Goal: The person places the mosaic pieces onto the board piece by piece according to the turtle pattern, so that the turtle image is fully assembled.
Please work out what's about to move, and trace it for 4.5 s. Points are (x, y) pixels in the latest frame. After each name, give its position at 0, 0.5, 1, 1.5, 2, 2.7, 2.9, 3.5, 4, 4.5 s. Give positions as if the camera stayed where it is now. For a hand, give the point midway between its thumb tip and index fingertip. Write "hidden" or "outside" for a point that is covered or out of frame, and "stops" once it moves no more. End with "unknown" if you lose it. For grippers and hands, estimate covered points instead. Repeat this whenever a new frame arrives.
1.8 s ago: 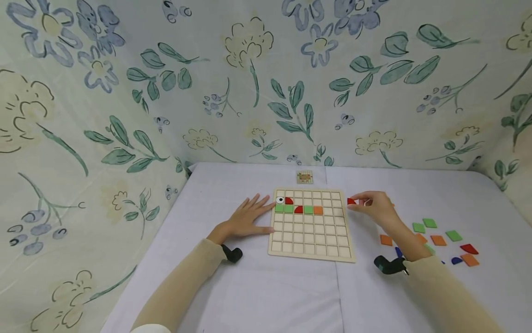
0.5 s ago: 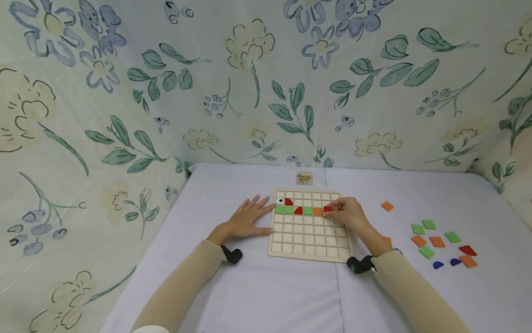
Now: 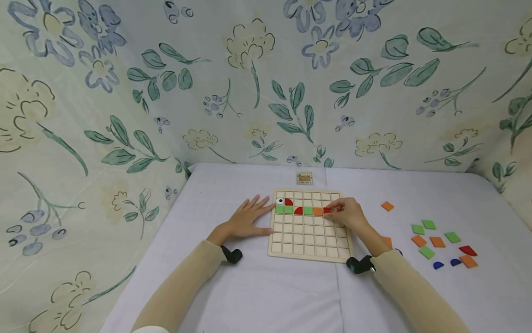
right hand: (331, 212) (330, 213) (330, 213) (333, 211) (350, 210) (399, 213) (412, 214) (433, 220) (437, 225) (436, 226)

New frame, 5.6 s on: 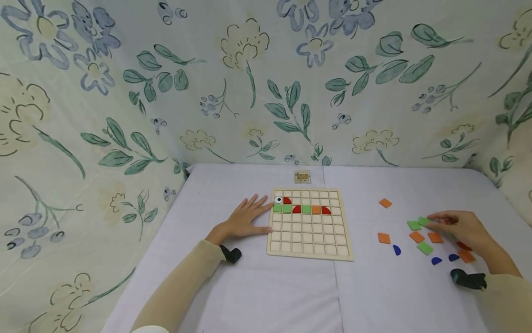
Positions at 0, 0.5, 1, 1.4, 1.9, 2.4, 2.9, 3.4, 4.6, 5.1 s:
green square tile: (424, 221) (424, 220) (424, 221) (424, 220) (407, 213) (382, 210) (357, 211) (333, 213) (289, 215) (287, 217)
right hand: (434, 222) (433, 223) (433, 225) (430, 222) (416, 215) (390, 214) (365, 214) (339, 216) (294, 217) (291, 218)

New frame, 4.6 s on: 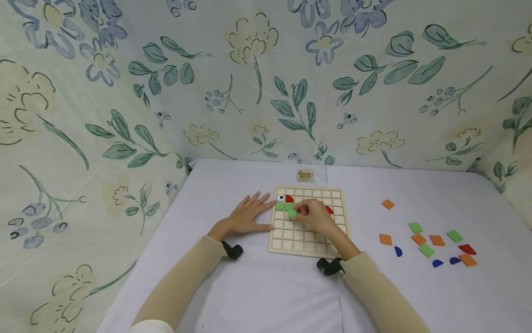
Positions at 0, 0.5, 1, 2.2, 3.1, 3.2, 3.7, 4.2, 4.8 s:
right hand: (297, 215) (293, 216) (293, 216) (333, 204) (380, 201) (383, 201) (390, 203) stops

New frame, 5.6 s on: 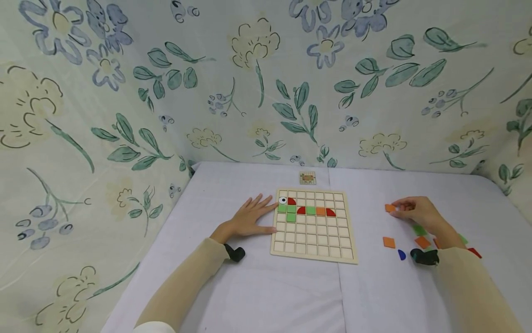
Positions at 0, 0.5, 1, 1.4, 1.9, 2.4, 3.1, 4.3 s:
orange square tile: (390, 208) (389, 207) (376, 204) (354, 208) (328, 213) (310, 216) (302, 217) (301, 218)
right hand: (397, 210) (396, 209) (384, 208) (362, 210) (335, 215) (316, 217) (308, 219) (307, 220)

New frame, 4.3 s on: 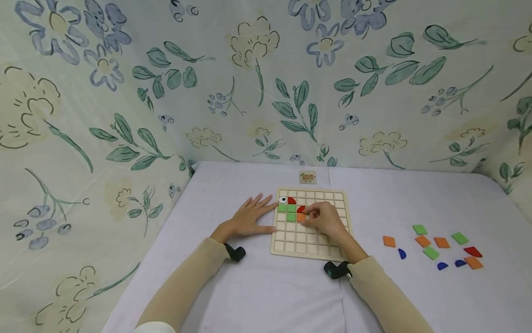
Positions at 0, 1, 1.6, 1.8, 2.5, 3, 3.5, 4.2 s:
orange square tile: (389, 241) hidden hidden hidden (390, 240) (390, 241) (389, 241) (384, 227)
right hand: (307, 219) (349, 224) (383, 232) (388, 233) (396, 241) (396, 243) (395, 244) (390, 231)

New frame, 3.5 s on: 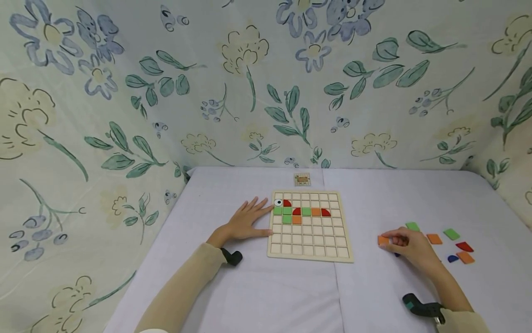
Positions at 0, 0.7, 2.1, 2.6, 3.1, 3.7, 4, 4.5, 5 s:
orange square tile: (383, 240) (377, 227) (311, 216) (308, 219) stops
right hand: (389, 243) (383, 230) (313, 218) (310, 220) (310, 221) (310, 221) (313, 218) stops

